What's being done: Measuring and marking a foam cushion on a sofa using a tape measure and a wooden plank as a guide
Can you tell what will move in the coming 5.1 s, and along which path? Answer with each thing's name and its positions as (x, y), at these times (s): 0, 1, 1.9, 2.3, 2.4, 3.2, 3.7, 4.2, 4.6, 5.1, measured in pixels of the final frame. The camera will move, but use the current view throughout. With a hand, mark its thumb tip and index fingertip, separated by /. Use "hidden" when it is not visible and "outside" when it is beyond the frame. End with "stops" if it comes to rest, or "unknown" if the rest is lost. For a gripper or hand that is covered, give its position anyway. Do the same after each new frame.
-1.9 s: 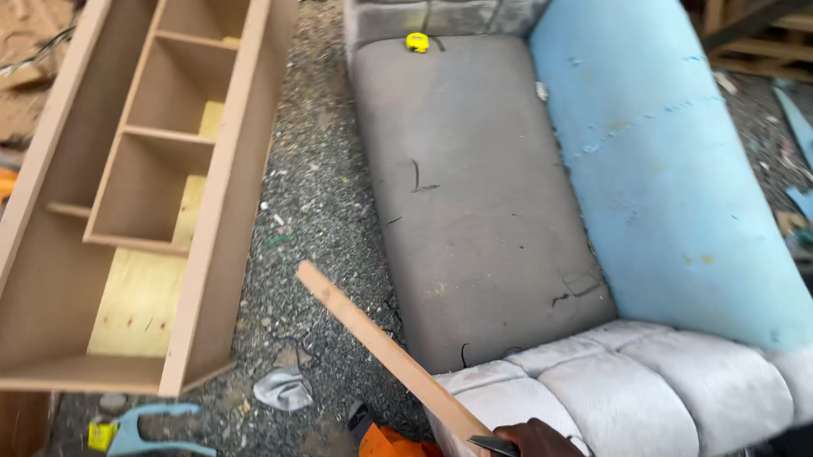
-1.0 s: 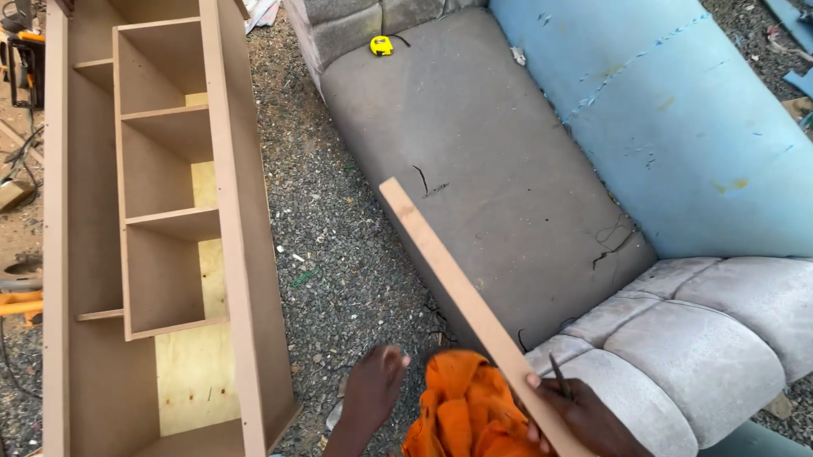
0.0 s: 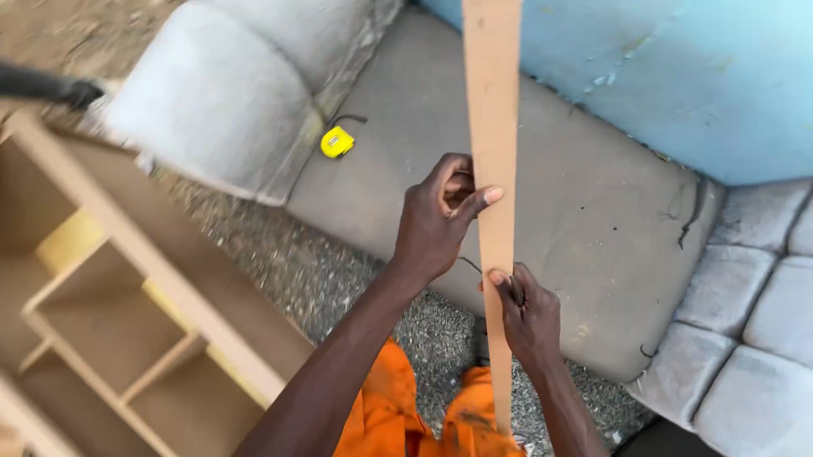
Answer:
long thin wooden plank: (495, 203) (533, 196) (514, 207) (520, 198) (518, 195) (517, 199) (514, 195) (507, 202) stops
large black scissors: (516, 292) (504, 279) (488, 276) (486, 277) (483, 275) (487, 278) (481, 278) (474, 301) stops
left hand: (499, 180)/(485, 168) (526, 214)/(518, 208) (504, 219)/(500, 219) (513, 213)/(506, 197) (531, 202)/(520, 178) (533, 192)/(542, 157) (531, 191)/(540, 156) (507, 204)/(537, 158) (507, 206)/(546, 159) (507, 205)/(545, 158)
right hand: (491, 270)/(497, 282) (501, 262)/(487, 272) (487, 262)/(471, 274) (487, 262)/(470, 272) (484, 260)/(467, 271) (480, 264)/(475, 291) (476, 264)/(467, 290) (468, 277)/(464, 301) (463, 292)/(456, 308) (469, 290)/(463, 311)

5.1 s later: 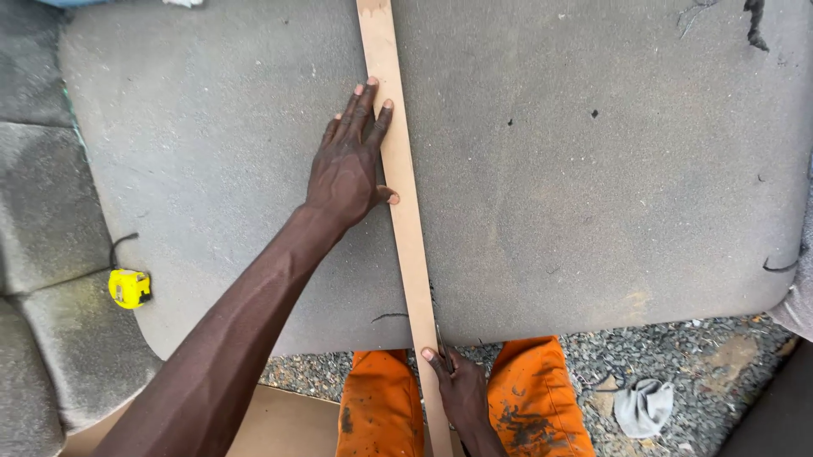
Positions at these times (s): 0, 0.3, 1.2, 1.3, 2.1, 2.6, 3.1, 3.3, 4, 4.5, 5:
large black scissors: (447, 363) (447, 358) (446, 356) (448, 356) (446, 356) (473, 338) (431, 311) (433, 307) (533, 325) (479, 40) outside
left hand: (396, 204)/(388, 102) (394, 204)/(386, 102) (402, 226)/(385, 105) (408, 227)/(387, 103) (389, 185)/(393, 106) (386, 218)/(392, 109) (391, 223)/(408, 113) (388, 219)/(407, 112) (392, 227)/(409, 116) (387, 139)/(412, 101) (398, 142)/(415, 103)
right hand: (427, 351)/(440, 378) (430, 350)/(431, 363) (427, 345)/(440, 373) (428, 343)/(433, 361) (425, 348)/(436, 369) (447, 331)/(461, 362) (408, 300)/(428, 298) (407, 297)/(427, 296) (496, 232)/(493, 266) outside outside

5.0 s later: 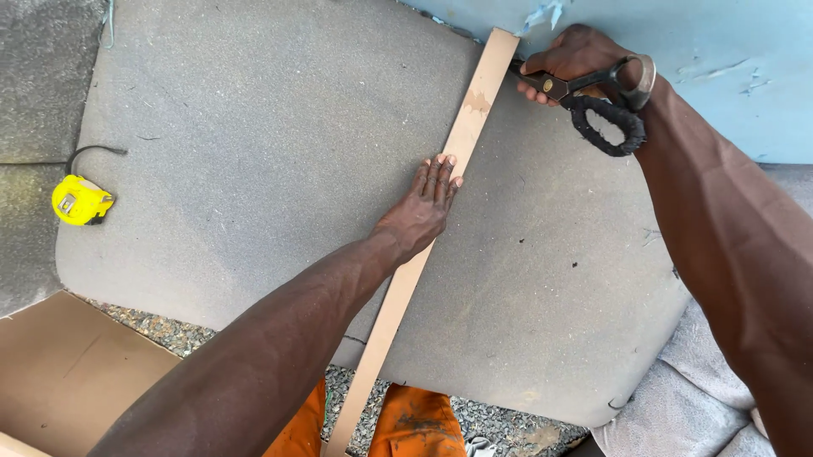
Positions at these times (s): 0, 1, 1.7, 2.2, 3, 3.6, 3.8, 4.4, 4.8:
long thin wooden plank: (419, 251) (413, 268) (413, 258) (398, 251) (410, 249) (400, 269) (393, 299) (339, 260) (359, 267)
large black scissors: (572, 91) (455, 334) (465, 403) (497, 341) (537, 102) (508, 215) (516, 187) (452, 327) (388, 451)
left hand: (435, 203)/(462, 180) (430, 221)/(461, 188) (401, 251)/(454, 195) (406, 259)/(425, 177) (397, 215)/(432, 176) (428, 244)/(435, 198) (422, 220)/(417, 206) (342, 273)/(307, 253) (377, 294)/(338, 269)
right hand: (519, 69)/(522, 85) (430, 275)/(431, 308) (459, 334)/(444, 358) (489, 264)/(472, 291) (500, 88)/(503, 94) (477, 179)/(474, 194) (473, 149)/(481, 163) (428, 269)/(427, 302) (374, 377)/(377, 413)

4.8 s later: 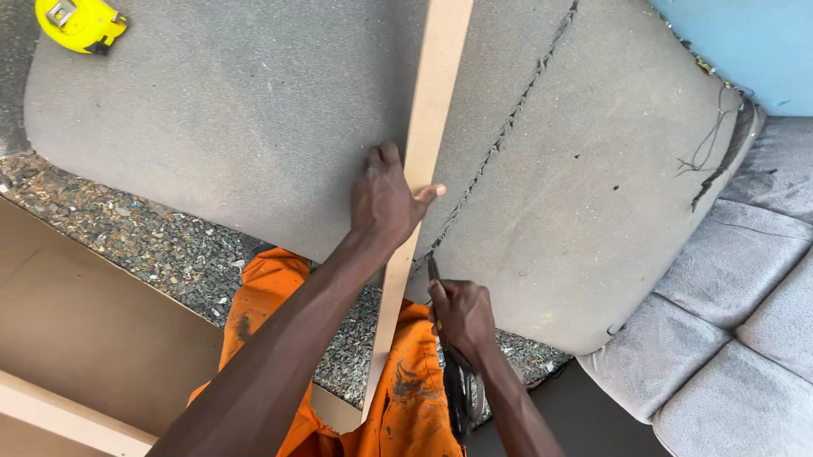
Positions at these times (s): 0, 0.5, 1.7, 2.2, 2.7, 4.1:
long thin wooden plank: (420, 159) (399, 146) (626, 338) outside outside (510, 402)
large black scissors: (448, 349) (423, 394) outside outside outside hidden
grey sofa with blue foam back: (483, 127) (483, 127) (483, 127) (483, 127) (483, 127) (473, 166)
left hand: (436, 191)/(395, 159) (417, 206)/(372, 173) (506, 400)/(500, 354) outside/(473, 440) (379, 454)/(360, 442) (228, 169)/(251, 188)
right hand: (432, 275)/(434, 313) (420, 332)/(414, 364) (441, 392)/(455, 407) outside outside/(720, 449) (462, 294)/(447, 294)

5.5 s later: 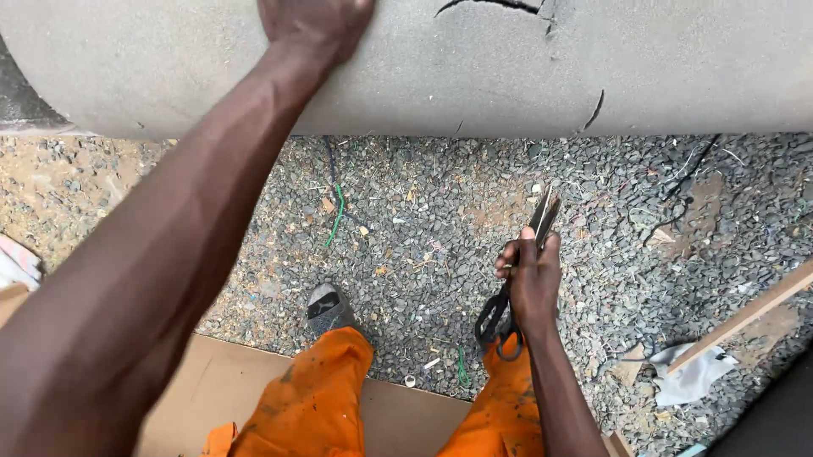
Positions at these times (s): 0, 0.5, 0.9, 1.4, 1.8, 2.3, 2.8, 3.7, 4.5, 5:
large black scissors: (521, 269) (552, 283) (570, 221) (597, 197) (579, 179) (523, 302) (460, 345) (572, 320) (584, 206) (558, 268)
right hand: (531, 227)/(527, 232) (542, 233)/(538, 241) (584, 148)/(578, 168) (548, 144)/(569, 99) (591, 120)/(555, 115) (547, 218)/(509, 211) (449, 290)/(474, 265) (535, 278)/(538, 249) (549, 158)/(556, 153) (532, 216)/(536, 214)

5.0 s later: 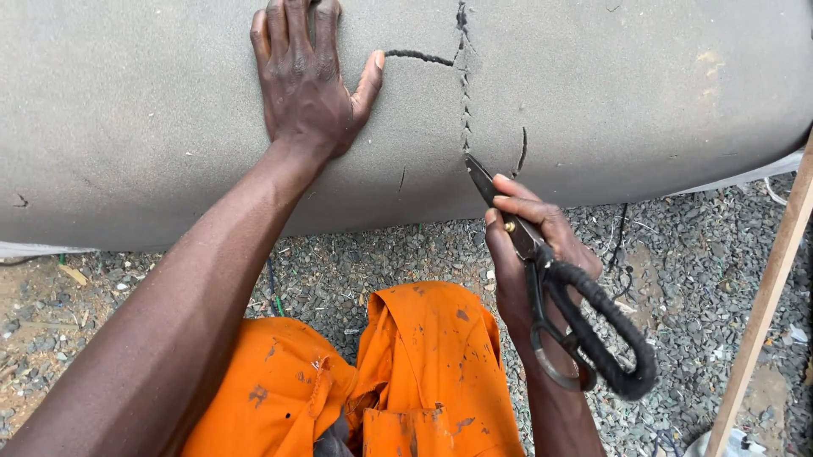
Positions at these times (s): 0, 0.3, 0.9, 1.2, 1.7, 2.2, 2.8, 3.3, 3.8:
large black scissors: (540, 260) (534, 214) (518, 265) (506, 311) (503, 281) (481, 302) (472, 299) (484, 284) (472, 269)
left hand: (380, 53)/(333, 3) (380, 55)/outside (378, 51)/(334, 7) (378, 52)/(334, 15) (380, 52)/(339, 16) (462, 172)/(442, 81) (460, 169)/(446, 81) (469, 166)/(453, 78) (463, 162)/(452, 84)
right hand: (493, 207)/(497, 200) (491, 170)/(499, 159) (481, 217)/(491, 210) (478, 268)/(474, 262) (479, 233)/(474, 230) (455, 269)/(466, 250) (484, 273)/(453, 242) (473, 254)/(485, 213) (463, 238)/(470, 205)

